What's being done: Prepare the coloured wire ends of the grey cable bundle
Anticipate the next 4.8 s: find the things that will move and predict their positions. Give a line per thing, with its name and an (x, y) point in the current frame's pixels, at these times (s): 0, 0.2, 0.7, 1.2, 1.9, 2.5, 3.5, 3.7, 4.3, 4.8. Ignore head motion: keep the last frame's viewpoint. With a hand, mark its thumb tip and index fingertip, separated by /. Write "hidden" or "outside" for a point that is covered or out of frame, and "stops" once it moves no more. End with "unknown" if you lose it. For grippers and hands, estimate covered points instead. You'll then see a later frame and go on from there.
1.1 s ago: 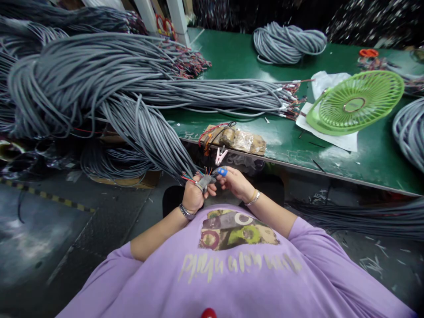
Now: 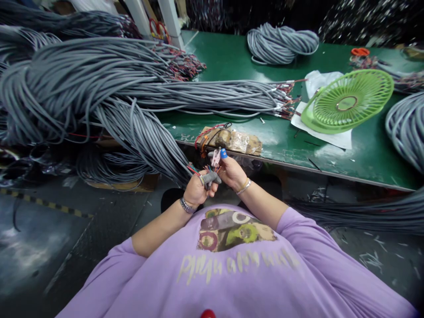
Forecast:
left hand: (217, 173)/(218, 181) (217, 173)/(218, 181) (214, 174)/(214, 182) (216, 169)/(216, 177) (215, 174)/(215, 181) (213, 171)/(214, 177) (211, 173)/(213, 180) (212, 171)/(214, 177) (212, 173)/(213, 179) (208, 173)/(209, 175)
right hand: (223, 146)/(212, 156) (225, 145)/(212, 156) (222, 147)/(214, 158) (223, 144)/(212, 158) (225, 144)/(211, 156) (224, 150)/(221, 160) (221, 148)/(213, 156) (222, 150)/(216, 160) (224, 145)/(213, 156) (222, 149)/(215, 159)

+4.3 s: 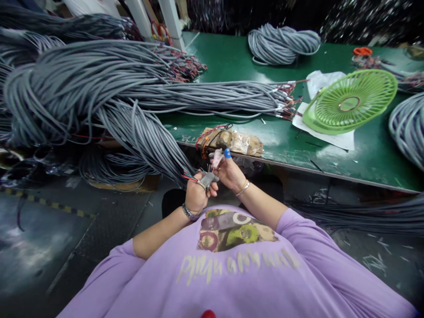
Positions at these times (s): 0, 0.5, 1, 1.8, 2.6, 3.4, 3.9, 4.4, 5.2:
grey cable with coloured wire ends: (207, 174) (204, 173) (208, 172) (200, 180) (191, 190) (198, 188) (208, 183) (211, 182) (202, 179)
left hand: (213, 174)/(214, 180) (209, 174)/(210, 176) (211, 176)/(211, 180) (206, 178)/(208, 184) (196, 181)/(202, 179) (211, 188)/(211, 183) (221, 193)/(217, 185) (218, 188)/(215, 190) (207, 179)/(206, 186)
right hand: (225, 146)/(214, 157) (223, 150)/(216, 160) (221, 145)/(215, 155) (231, 155)/(222, 166) (240, 174)/(238, 174) (221, 186)/(221, 188) (208, 185)/(211, 185) (210, 182)/(212, 180) (211, 185)/(216, 183)

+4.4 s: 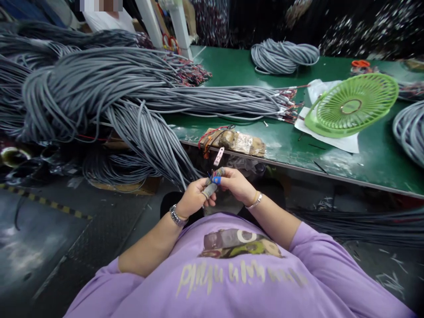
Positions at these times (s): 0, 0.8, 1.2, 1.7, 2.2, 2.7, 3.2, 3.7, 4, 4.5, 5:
grey cable with coloured wire ends: (212, 181) (204, 178) (211, 182) (210, 182) (210, 180) (212, 181) (215, 178) stops
left hand: (219, 187)/(216, 190) (208, 177)/(207, 186) (215, 186)/(213, 194) (214, 185)/(213, 194) (214, 183)/(213, 193) (213, 180)/(209, 187) (217, 176)/(216, 180) stops
right hand: (212, 180)/(213, 178) (212, 183)/(217, 183) (212, 179)/(216, 180) (212, 179)/(215, 181) (212, 178)/(216, 181) (226, 152)/(218, 164) (226, 145)/(215, 158) (227, 144)/(215, 157) (225, 147)/(215, 158) (226, 145)/(215, 159) (229, 145)/(215, 157)

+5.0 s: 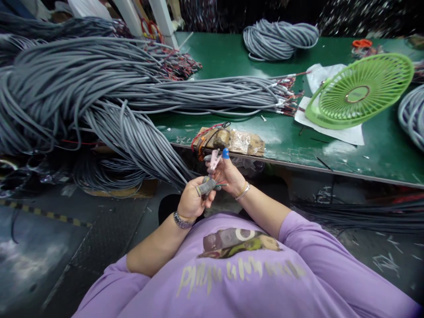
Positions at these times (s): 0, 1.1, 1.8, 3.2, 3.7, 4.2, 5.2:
grey cable with coloured wire ends: (211, 183) (210, 181) (207, 179) (217, 189) (207, 179) (210, 178) (212, 186)
left hand: (215, 182)/(213, 189) (215, 179)/(211, 190) (211, 179)/(209, 185) (223, 189)/(220, 197) (209, 176)/(209, 182) (214, 177)/(212, 183) (219, 187)/(218, 195)
right hand: (224, 146)/(210, 160) (219, 148)/(213, 161) (224, 149)/(215, 162) (216, 174)/(218, 178) (219, 152)/(212, 164) (223, 145)/(212, 158) (211, 181)/(217, 182)

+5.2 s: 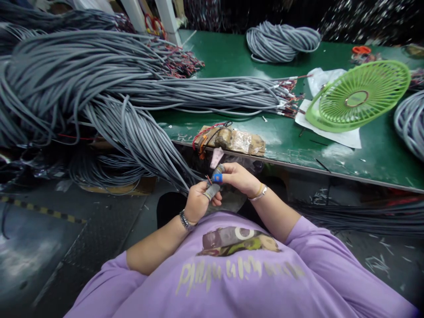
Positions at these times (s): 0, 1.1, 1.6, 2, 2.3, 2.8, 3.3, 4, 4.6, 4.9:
grey cable with coloured wire ends: (212, 184) (207, 182) (204, 179) (206, 181) (205, 179) (204, 178) (204, 178) (208, 179) stops
left hand: (219, 185)/(218, 194) (215, 183)/(218, 191) (210, 179)/(212, 187) (211, 181)/(212, 187) (211, 180)/(212, 186) (208, 179)/(211, 187) (209, 180)/(211, 191) (210, 180)/(212, 189) (216, 178)/(217, 186) (216, 180)/(216, 189)
right hand: (212, 179)/(218, 181) (211, 176)/(216, 178) (211, 176)/(217, 178) (209, 176)/(214, 177) (209, 175)/(216, 177) (211, 177)/(215, 178) (210, 178)/(215, 178) (224, 150)/(215, 163) (223, 143)/(213, 156) (226, 143)/(210, 156)

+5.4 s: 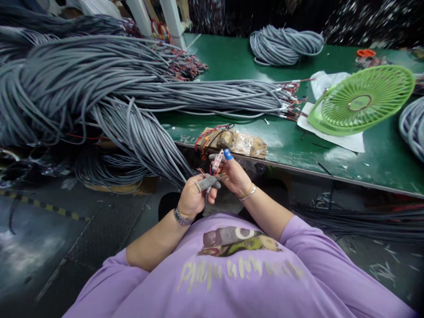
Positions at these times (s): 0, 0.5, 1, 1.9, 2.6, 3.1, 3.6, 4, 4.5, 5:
left hand: (216, 177)/(217, 185) (217, 179)/(218, 186) (214, 177)/(216, 185) (214, 181)/(215, 188) (215, 176)/(216, 183) (209, 180)/(211, 185) (213, 181)/(214, 184) (213, 180)/(214, 184) (210, 184)/(212, 186) (206, 187)/(211, 188)

